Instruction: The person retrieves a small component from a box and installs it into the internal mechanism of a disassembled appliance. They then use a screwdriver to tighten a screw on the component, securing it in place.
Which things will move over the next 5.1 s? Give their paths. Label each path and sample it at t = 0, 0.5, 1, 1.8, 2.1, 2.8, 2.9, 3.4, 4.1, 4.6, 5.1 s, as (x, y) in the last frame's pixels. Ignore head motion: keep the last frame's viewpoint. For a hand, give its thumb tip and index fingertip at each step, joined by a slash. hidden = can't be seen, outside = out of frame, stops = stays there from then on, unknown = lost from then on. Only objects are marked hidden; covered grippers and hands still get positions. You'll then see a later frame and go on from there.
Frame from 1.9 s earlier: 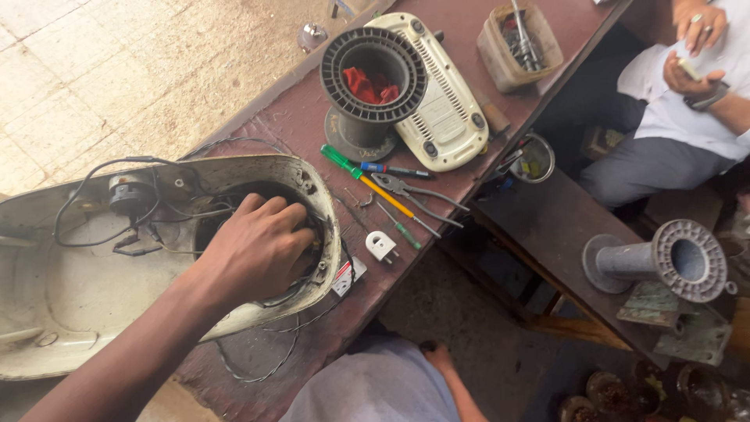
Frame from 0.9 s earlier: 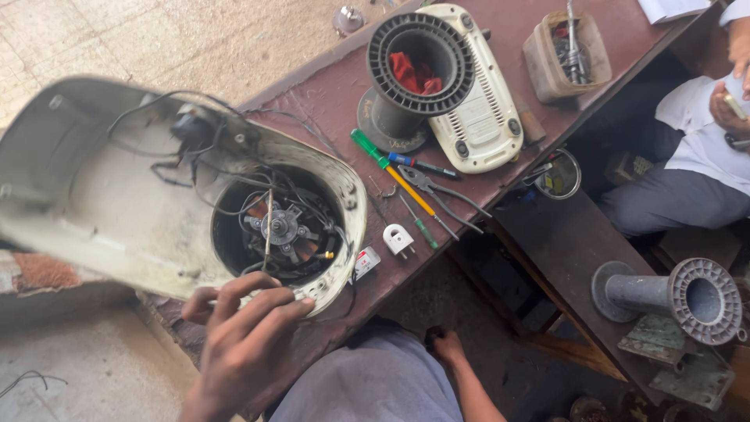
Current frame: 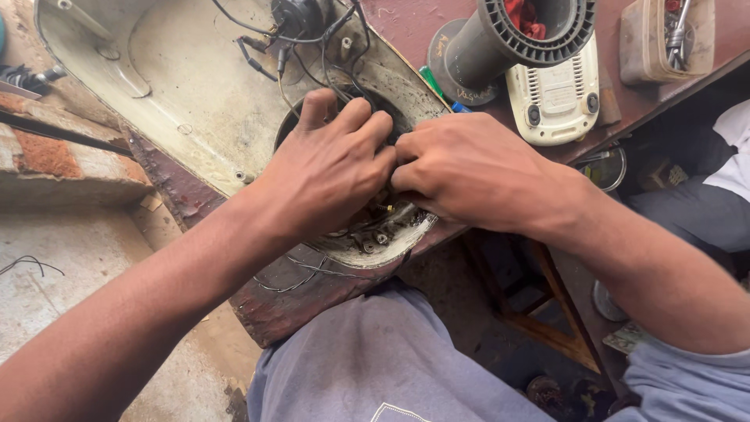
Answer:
cream appliance housing with motor and wires: (240, 100) (245, 99) (248, 96) (240, 106) (239, 108) (243, 111) (242, 110) (236, 113) stops
left hand: (370, 173)/(371, 163) (376, 174)/(380, 126) (375, 200)/(380, 126) (372, 182)/(379, 127) (375, 195)/(376, 130) (377, 200)/(376, 133) (380, 204)/(375, 133) (375, 196)/(376, 130) (374, 191)/(376, 130) (380, 198)/(378, 131) (381, 194)/(378, 128)
right hand: (415, 197)/(412, 188) (407, 201)/(404, 187) (412, 201)/(413, 191) (403, 205)/(398, 189) (403, 203)/(400, 187) (407, 208)/(407, 192) (407, 211)/(412, 194) (395, 209)/(396, 195) stops

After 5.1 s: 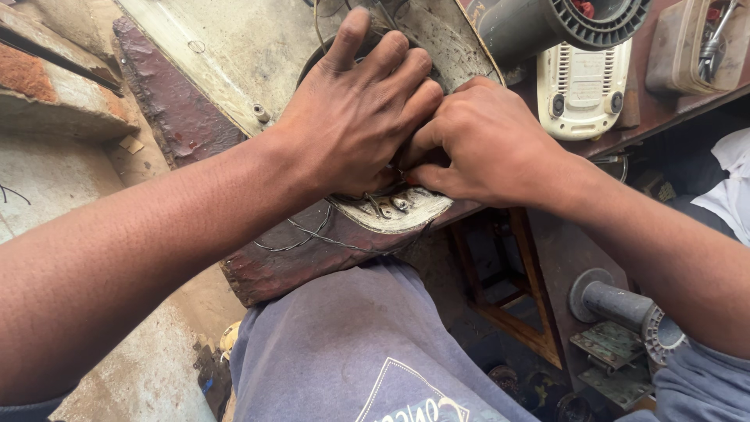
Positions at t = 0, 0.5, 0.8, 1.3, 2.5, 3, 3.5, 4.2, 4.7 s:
cream appliance housing with motor and wires: (258, 42) (257, 44) (257, 48) (257, 44) (265, 21) outside outside stops
left hand: (398, 159)/(411, 84) (399, 158)/(413, 84) (401, 163)/(412, 84) (400, 160)/(413, 81) (399, 167)/(406, 85) (390, 163)/(412, 75) (375, 164)/(395, 64) (375, 163)/(390, 64) (376, 161)/(399, 67)
right hand: (418, 177)/(416, 161) (415, 177)/(415, 159) (415, 178)/(416, 159) (419, 181)/(415, 166) (423, 168)/(419, 153) (414, 159)/(417, 147) (409, 156)/(406, 145) (406, 149)/(404, 141) (404, 147)/(391, 136)

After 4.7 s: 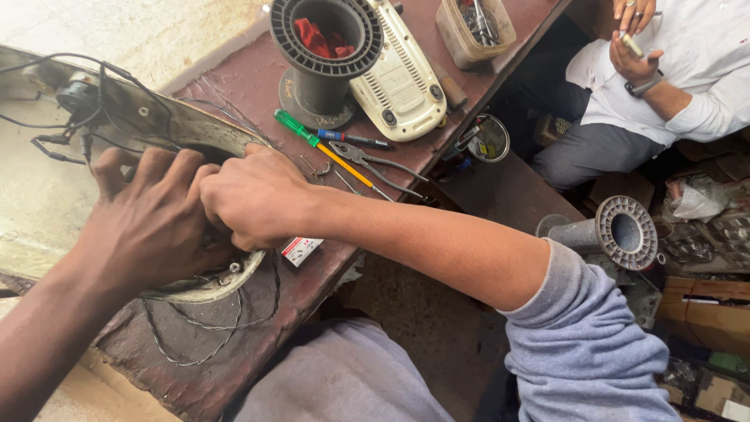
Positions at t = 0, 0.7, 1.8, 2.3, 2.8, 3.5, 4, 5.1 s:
cream appliance housing with motor and wires: (68, 173) (57, 176) (71, 210) (75, 208) (78, 207) (83, 206) (81, 214) (85, 223)
left hand: (239, 252)/(214, 178) (229, 247)/(207, 185) (234, 241)/(211, 188) (243, 242)/(217, 189) (245, 242)/(220, 188) (243, 243)/(223, 189) (242, 248)/(223, 193) (249, 254)/(226, 198)
right hand: (249, 231)/(233, 229) (251, 234)/(236, 214) (249, 249)/(243, 244) (251, 246)/(249, 239) (251, 249)/(246, 238) (252, 247)/(249, 237) (253, 250)/(252, 239) (256, 258)/(254, 243)

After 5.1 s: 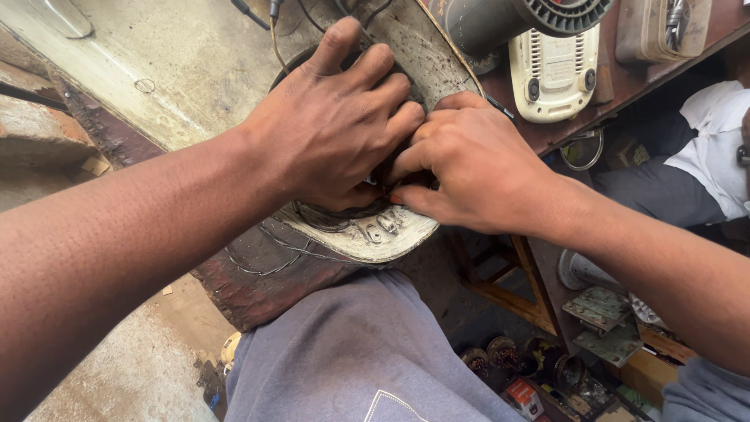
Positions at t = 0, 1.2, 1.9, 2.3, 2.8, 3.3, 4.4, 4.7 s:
cream appliance housing with motor and wires: (217, 68) (224, 74) (223, 75) (223, 72) (224, 77) (226, 80) (225, 102) (229, 104)
left hand: (373, 185)/(385, 114) (376, 184)/(381, 112) (369, 183)/(383, 113) (373, 188)/(375, 106) (374, 181)/(378, 105) (374, 188)/(379, 108) (387, 179)/(372, 113) (383, 183)/(388, 115)

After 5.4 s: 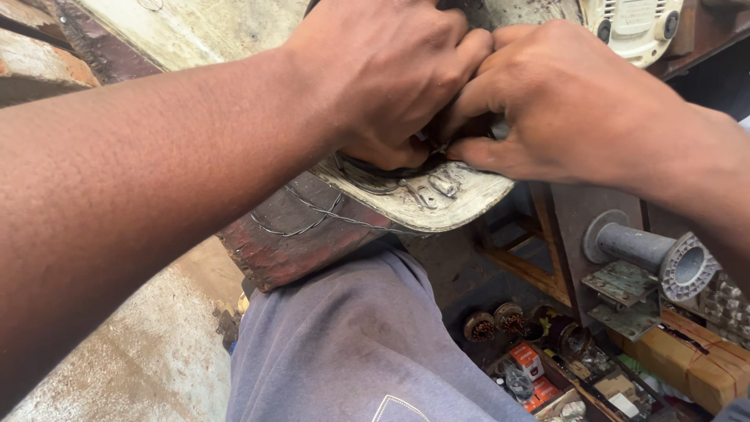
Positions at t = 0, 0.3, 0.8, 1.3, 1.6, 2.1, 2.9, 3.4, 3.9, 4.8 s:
right hand: (465, 153)/(460, 127) (459, 165)/(461, 128) (458, 154)/(459, 128) (454, 152)/(470, 120) (455, 152)/(468, 130) (449, 152)/(469, 123) (455, 146)/(448, 132) (448, 141)/(442, 124) (453, 150)/(444, 127) (461, 153)/(456, 130)

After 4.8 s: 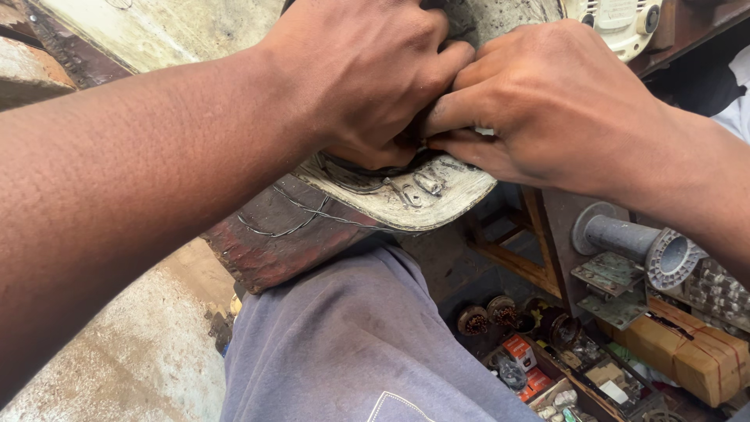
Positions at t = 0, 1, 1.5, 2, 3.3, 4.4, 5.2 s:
cream appliance housing with motor and wires: (213, 19) (207, 20) (202, 19) (199, 19) (200, 21) (207, 27) (207, 34)
right hand: (452, 150)/(446, 127) (450, 151)/(445, 132) (443, 143)/(438, 121) (437, 135)/(435, 118) (433, 137)/(436, 115) (439, 137)/(452, 126) (437, 144)/(460, 126)

